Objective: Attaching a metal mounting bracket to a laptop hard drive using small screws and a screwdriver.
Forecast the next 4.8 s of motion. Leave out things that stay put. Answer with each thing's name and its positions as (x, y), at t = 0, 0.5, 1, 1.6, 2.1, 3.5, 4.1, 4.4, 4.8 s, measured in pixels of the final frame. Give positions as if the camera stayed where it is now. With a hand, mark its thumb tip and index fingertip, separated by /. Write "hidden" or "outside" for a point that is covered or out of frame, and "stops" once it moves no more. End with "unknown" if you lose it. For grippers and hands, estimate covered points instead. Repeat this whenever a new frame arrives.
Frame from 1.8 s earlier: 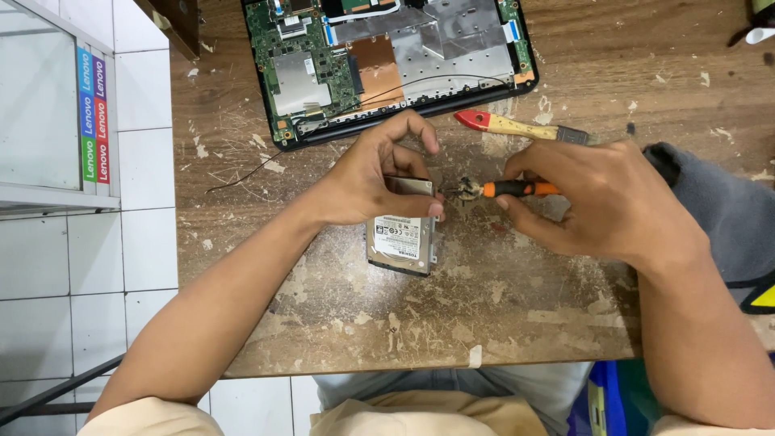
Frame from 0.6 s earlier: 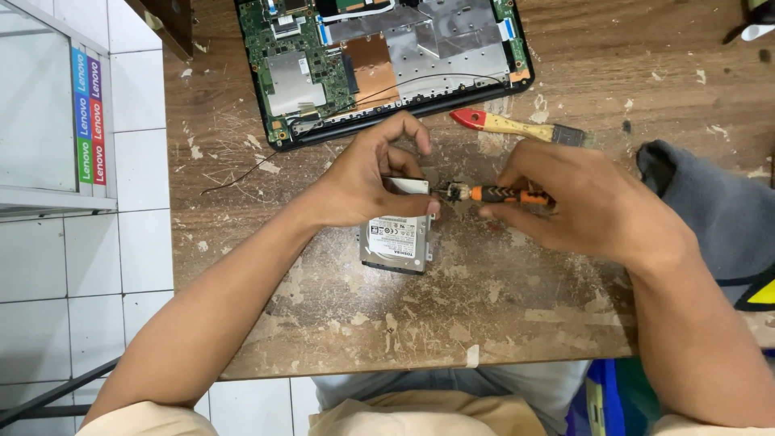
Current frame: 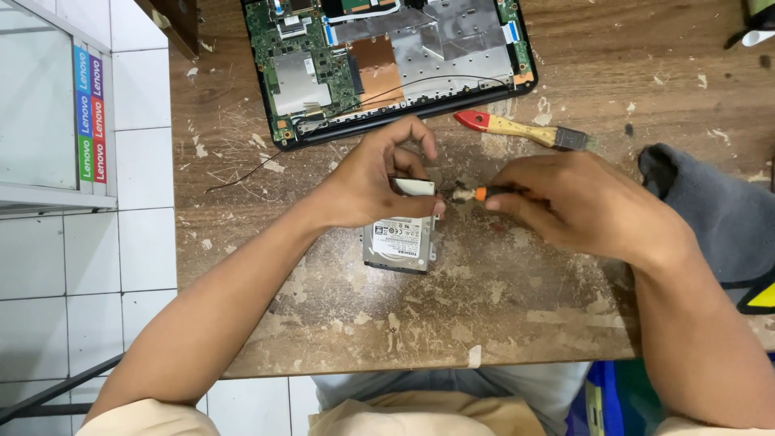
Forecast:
silver laptop hard drive with metal bracket: (400, 226) (399, 227) (399, 226) (397, 228) (393, 226) (393, 230) (401, 218) (406, 202) (426, 186)
orange and black screwdriver: (496, 194) (494, 195) (493, 195) (492, 204) (492, 198) (489, 204) (506, 193) (486, 213) (502, 174)
left hand: (441, 211)/(435, 169) (441, 209)/(433, 171) (440, 211)/(434, 172) (440, 213)/(434, 174) (435, 216)/(437, 168) (436, 220)/(439, 169) (437, 195)/(431, 151) (435, 164)/(431, 135) (386, 113)/(429, 121)
right hand: (491, 209)/(497, 206) (483, 205)/(496, 214) (482, 201)/(507, 216) (482, 199)/(505, 229) (483, 202)/(488, 213) (476, 211)/(468, 214) (473, 230)/(482, 223) (455, 235)/(475, 245) (477, 195)/(480, 205)

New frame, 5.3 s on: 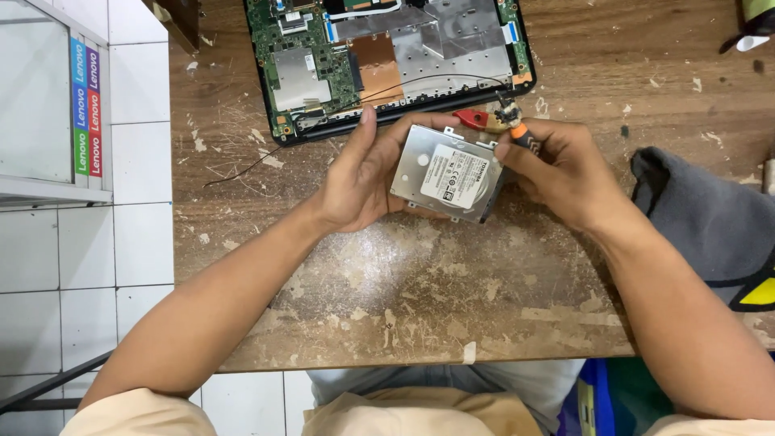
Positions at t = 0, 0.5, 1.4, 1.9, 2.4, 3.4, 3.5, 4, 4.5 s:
silver laptop hard drive with metal bracket: (447, 173) (462, 180) (431, 140) (433, 161) (435, 163) (431, 161) (429, 160) (432, 165) (435, 157)
orange and black screwdriver: (526, 140) (536, 131) (496, 170) (494, 180) (494, 179) (493, 180) (490, 182) (485, 183) (490, 175)
left hand: (361, 110)/(456, 123) (376, 140)/(472, 140) (439, 168)/(424, 114) (446, 173)/(445, 161) (438, 171)/(444, 171) (439, 179)/(440, 163) (446, 173)/(437, 161) (451, 180)/(451, 171) (446, 165)/(447, 162)
right hand: (502, 151)/(496, 161) (509, 136)/(503, 146) (464, 186)/(468, 186) (473, 187)/(483, 168) (474, 183)/(488, 165) (484, 175)/(488, 171) (485, 169)/(487, 174) (471, 185)/(475, 172) (474, 186)/(477, 163)

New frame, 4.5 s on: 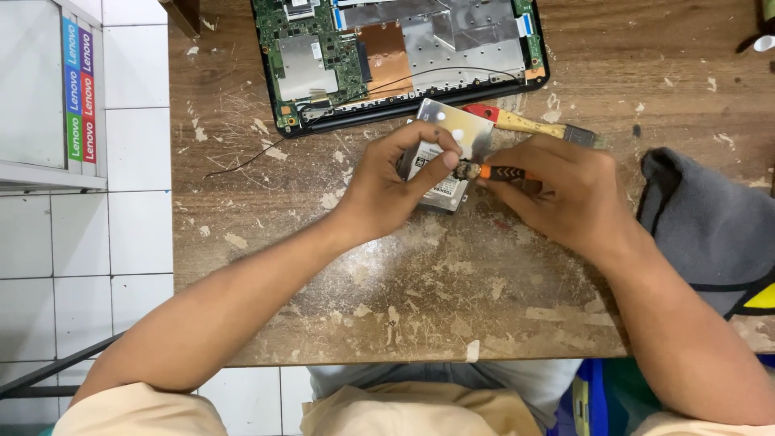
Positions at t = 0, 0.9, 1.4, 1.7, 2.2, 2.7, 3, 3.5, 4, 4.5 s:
silver laptop hard drive with metal bracket: (446, 154) (437, 147) (439, 148) (439, 149) (436, 149) (427, 142) (429, 141) (422, 132) (429, 146) (408, 121)
orange and black screwdriver: (501, 173) (507, 164) (508, 165) (508, 165) (505, 167) (503, 166) (503, 167) (546, 161) (518, 187) (510, 178)
left hand: (457, 162)/(458, 159) (445, 143)/(447, 136) (448, 148)/(447, 142) (449, 146)/(446, 145) (449, 150)/(444, 145) (447, 147)/(442, 141) (448, 150)/(444, 140) (441, 158)/(394, 55) (444, 181)/(423, 70) (435, 151)/(397, 50)
right hand: (484, 184)/(488, 161) (482, 180)/(494, 149) (484, 179)/(496, 152) (483, 178)/(497, 149) (482, 179)/(493, 151) (483, 180)/(487, 152) (483, 181)/(484, 150) (500, 167)/(522, 156) (477, 201)/(491, 183) (500, 191)/(497, 169)

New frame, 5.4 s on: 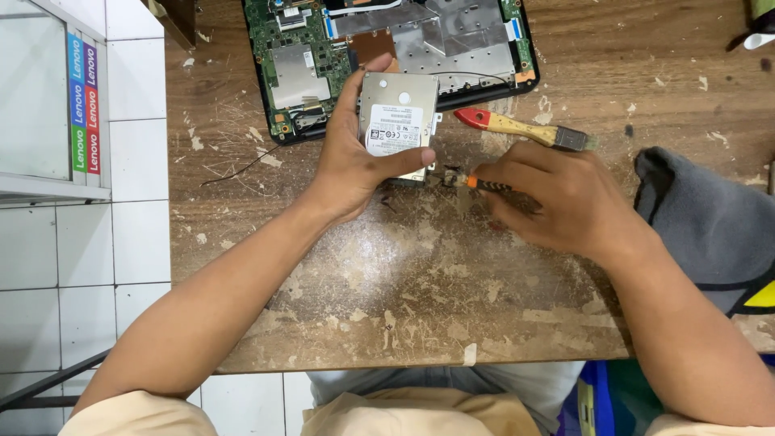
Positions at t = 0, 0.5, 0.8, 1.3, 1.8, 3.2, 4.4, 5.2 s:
right hand: (487, 190)/(477, 174) (482, 192)/(474, 167) (474, 213)/(469, 172) (484, 193)/(484, 192) (477, 197)/(478, 192) (476, 208)/(494, 193) (466, 202)/(476, 216) (465, 199)/(465, 178)

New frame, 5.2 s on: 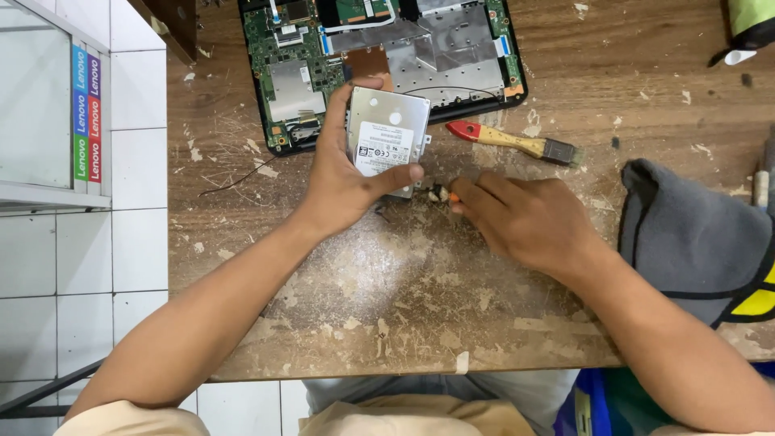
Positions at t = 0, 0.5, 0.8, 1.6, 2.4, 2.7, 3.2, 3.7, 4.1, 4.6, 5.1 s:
silver laptop hard drive with metal bracket: (385, 143) (389, 142) (389, 137) (395, 143) (393, 140) (394, 140) (392, 137) (395, 142) (395, 143) (396, 150) (398, 158)
orange and black screwdriver: (470, 201) (467, 215) (467, 207) (463, 215) (464, 211) (465, 211) (460, 213) (460, 215) (475, 200) (496, 172) (496, 169)
left hand: (421, 174)/(375, 85) (421, 178)/(382, 83) (421, 172)/(382, 78) (421, 182)/(394, 91) (422, 175)/(391, 85) (423, 177)/(394, 88) (421, 165)/(389, 88) (422, 173)/(397, 92) (418, 160)/(396, 93) (412, 153)/(397, 99) (418, 170)/(400, 111)
right hand: (456, 209)/(456, 188) (453, 217)/(444, 231) (457, 214)/(455, 197) (443, 217)/(447, 240) (447, 220)/(443, 215) (449, 222)/(442, 200) (443, 221)/(435, 195) (441, 221)/(440, 216) (458, 206)/(455, 186) (477, 177)/(477, 154) (476, 175)/(478, 155)

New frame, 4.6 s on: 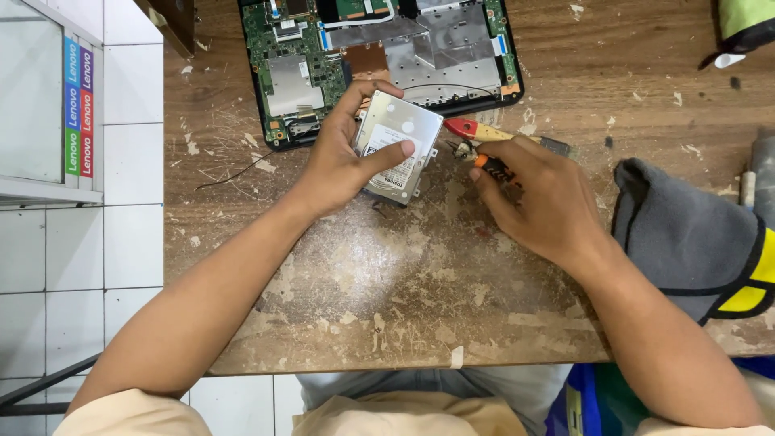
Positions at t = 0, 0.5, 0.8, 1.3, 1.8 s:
left hand: (411, 149)/(397, 95) (417, 166)/(400, 107) (423, 183)/(404, 110) (424, 191)/(410, 115) (421, 192)/(410, 117)

